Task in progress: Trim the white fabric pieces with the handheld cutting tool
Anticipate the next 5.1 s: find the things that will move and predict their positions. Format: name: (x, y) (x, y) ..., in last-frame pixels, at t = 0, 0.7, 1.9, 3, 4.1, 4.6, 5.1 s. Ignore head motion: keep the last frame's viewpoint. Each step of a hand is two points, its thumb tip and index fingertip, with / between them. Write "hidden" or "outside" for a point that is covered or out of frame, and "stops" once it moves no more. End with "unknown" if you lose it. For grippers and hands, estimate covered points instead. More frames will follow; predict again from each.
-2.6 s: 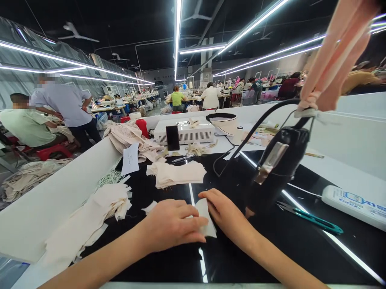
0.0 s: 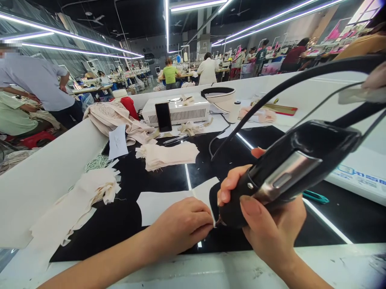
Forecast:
white fabric piece: (175, 202) (174, 201) (175, 199) (176, 199) (177, 198) (182, 212) (160, 213)
black handheld cutting tool: (288, 173) (291, 174) (292, 172) (295, 170) (285, 175) (309, 154) (284, 160)
left hand: (214, 223)/(216, 229) (210, 214)/(215, 218) (207, 223)/(210, 221) (207, 224)/(212, 222) (200, 218)/(213, 216) (207, 247)/(215, 250) (230, 224)/(230, 219)
right hand: (241, 192)/(250, 172) (237, 191)/(253, 159) (239, 192)/(253, 154) (239, 187)/(255, 153) (233, 189)/(246, 179) (267, 160)/(276, 158) (247, 164)/(262, 157)

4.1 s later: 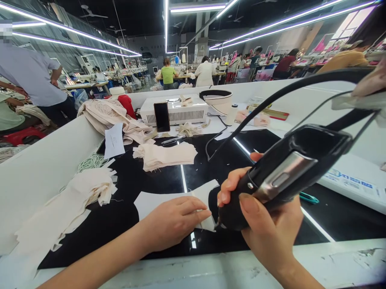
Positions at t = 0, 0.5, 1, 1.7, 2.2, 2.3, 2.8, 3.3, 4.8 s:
white fabric piece: (175, 198) (180, 213) (158, 215) (156, 214) (156, 213) (156, 213) (156, 212) (160, 213) (159, 214)
black handheld cutting tool: (282, 177) (313, 155) (290, 160) (307, 156) (312, 160) (318, 162) (313, 167) (325, 164) (322, 171)
left hand: (199, 218)/(211, 217) (206, 248)/(213, 251) (228, 225)/(228, 220) (221, 221)/(225, 217) (223, 222)/(226, 217) (223, 221)/(226, 217) (218, 225)/(224, 221) (210, 225)/(217, 226) (211, 225)/(219, 225)
right hand: (236, 189)/(247, 180) (268, 161)/(274, 160) (247, 166)/(261, 158) (256, 164)/(267, 165) (260, 165)/(270, 153) (264, 169)/(273, 152) (260, 175)/(269, 160) (271, 173)/(278, 154) (271, 180)/(274, 158)

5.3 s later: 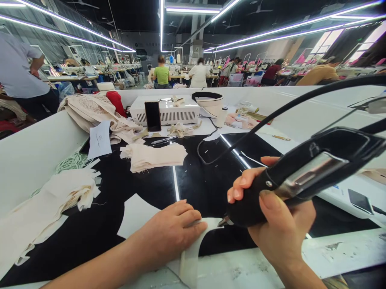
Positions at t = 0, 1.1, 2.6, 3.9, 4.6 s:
white fabric piece: (146, 217) (156, 204) (172, 213) (173, 216) (170, 212)
black handheld cutting tool: (305, 175) (301, 189) (286, 176) (265, 168) (266, 168)
left hand: (197, 226)/(206, 228) (181, 223)/(196, 223) (216, 277)/(213, 233) (224, 284)/(219, 243) (208, 258)/(211, 236)
right hand: (255, 183)/(260, 162) (245, 195)/(260, 176) (238, 182)/(251, 165) (224, 176)/(235, 160) (227, 177)/(236, 160)

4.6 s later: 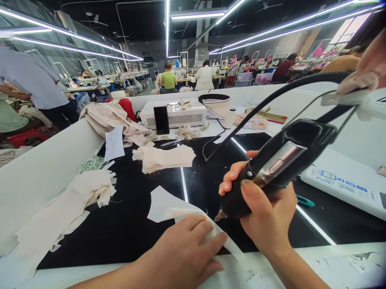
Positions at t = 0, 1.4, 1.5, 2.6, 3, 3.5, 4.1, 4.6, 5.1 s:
white fabric piece: (181, 211) (206, 234) (206, 236) (202, 207) (200, 208) (207, 220) (215, 232) (214, 232) (221, 243)
black handheld cutting tool: (277, 166) (319, 172) (321, 175) (318, 181) (316, 181) (304, 188) (297, 182) (288, 175) (289, 181)
left hand: (220, 258)/(223, 236) (185, 225)/(202, 237) (184, 224)/(204, 235) (228, 248)/(223, 233) (231, 254)/(226, 231) (227, 259)/(224, 236) (229, 272)/(229, 241) (228, 274)/(231, 241) (233, 283)/(225, 239)
right hand: (238, 175)/(247, 159) (268, 182)/(274, 162) (270, 186)/(275, 165) (265, 190)/(272, 170) (262, 190)/(270, 170) (267, 192)/(274, 171) (262, 187)/(269, 169) (254, 179)/(262, 162) (251, 185)/(260, 168)

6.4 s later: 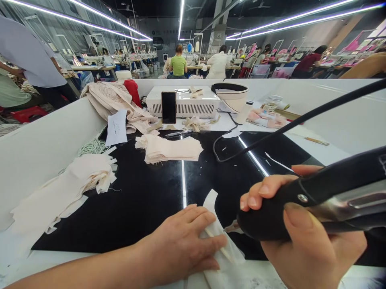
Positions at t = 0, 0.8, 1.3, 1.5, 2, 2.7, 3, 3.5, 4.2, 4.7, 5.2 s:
white fabric piece: (222, 249) (221, 251) (221, 251) (220, 250) (222, 251) (229, 253) (230, 252) (230, 252) (218, 250) (212, 240) (214, 245)
black handheld cutting tool: (326, 201) (334, 183) (345, 190) (349, 190) (344, 187) (328, 185) (316, 176) (302, 164) (326, 163) (263, 140) (263, 140)
teal thread snips: hidden hidden hidden hidden hidden hidden hidden (322, 207) (322, 207) (322, 207) (296, 195)
left hand: (226, 268)/(224, 241) (225, 268)/(224, 238) (209, 225)/(215, 225) (203, 219)/(211, 221) (207, 234)/(211, 226) (210, 237)/(214, 231) (213, 237)/(217, 229) (211, 237)/(215, 229) (216, 223)/(215, 214) (210, 212)/(207, 218) (235, 233)/(215, 227)
right hand: (279, 191)/(291, 172) (273, 187)/(282, 166) (284, 195)/(287, 169) (284, 196)/(284, 181) (283, 197)/(288, 171) (267, 183)/(278, 166) (264, 182)/(277, 162) (245, 171)/(261, 156) (277, 170)/(291, 164) (308, 179)/(298, 166) (291, 193)/(285, 197)

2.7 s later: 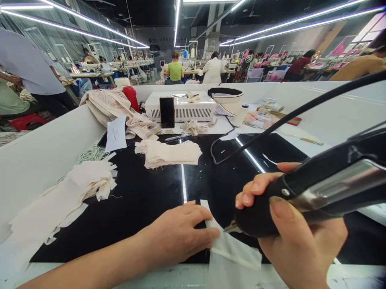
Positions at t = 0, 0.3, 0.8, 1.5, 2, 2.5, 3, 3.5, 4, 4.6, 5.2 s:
white fabric piece: (232, 258) (233, 258) (233, 257) (221, 256) (214, 245) (217, 251) (227, 271) (224, 286) (221, 288) outside (217, 284)
black handheld cutting tool: (323, 186) (311, 178) (297, 167) (321, 164) (260, 143) stops
teal thread snips: hidden hidden (320, 207) (320, 207) (320, 207) (295, 196) (328, 248) (309, 267) (287, 288) (281, 288) (286, 214)
left hand: (213, 243)/(217, 236) (215, 242)/(220, 234) (214, 242)/(218, 234) (218, 228)/(216, 218) (212, 216)/(209, 223) (237, 237)/(217, 232) (276, 265)/(248, 252) (270, 281)/(256, 278) outside/(255, 285) outside/(254, 288) (254, 271)/(236, 266)
right hand: (265, 186)/(275, 169) (262, 185)/(274, 165) (243, 175)/(258, 159) (274, 172)/(287, 166) (306, 180)/(296, 167) (291, 194)/(285, 198) (306, 239)/(277, 212) unknown

